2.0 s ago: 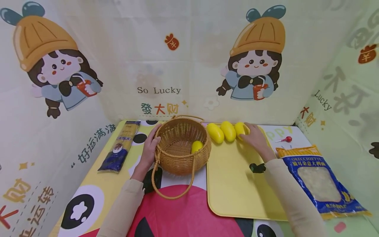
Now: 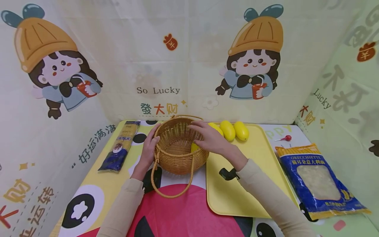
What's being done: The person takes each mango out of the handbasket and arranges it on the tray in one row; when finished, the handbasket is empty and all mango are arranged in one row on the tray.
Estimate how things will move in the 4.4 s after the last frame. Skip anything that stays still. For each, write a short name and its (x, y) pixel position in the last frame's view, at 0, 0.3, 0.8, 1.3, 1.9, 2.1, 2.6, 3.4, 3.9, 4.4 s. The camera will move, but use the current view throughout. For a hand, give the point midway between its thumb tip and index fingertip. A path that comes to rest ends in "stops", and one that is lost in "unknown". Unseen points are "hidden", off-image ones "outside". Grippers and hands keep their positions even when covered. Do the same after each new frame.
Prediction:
yellow mango: (195, 147) (195, 147) hidden hidden (183, 148) (181, 150) (182, 150) (183, 150) (180, 148) (177, 144)
right hand: (190, 135) (184, 138) (184, 137) (190, 144) (180, 148) (179, 148) (181, 148) (185, 149) (180, 147) (178, 143)

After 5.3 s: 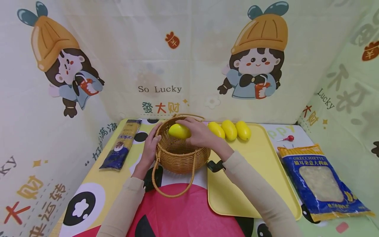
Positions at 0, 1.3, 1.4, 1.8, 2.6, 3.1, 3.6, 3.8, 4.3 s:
yellow mango: (179, 132) (210, 111) (213, 111) (226, 114) (250, 117) (258, 123) (257, 129) stops
right hand: (180, 131) (211, 111) (213, 111) (227, 113) (253, 118) (262, 123) (262, 128) stops

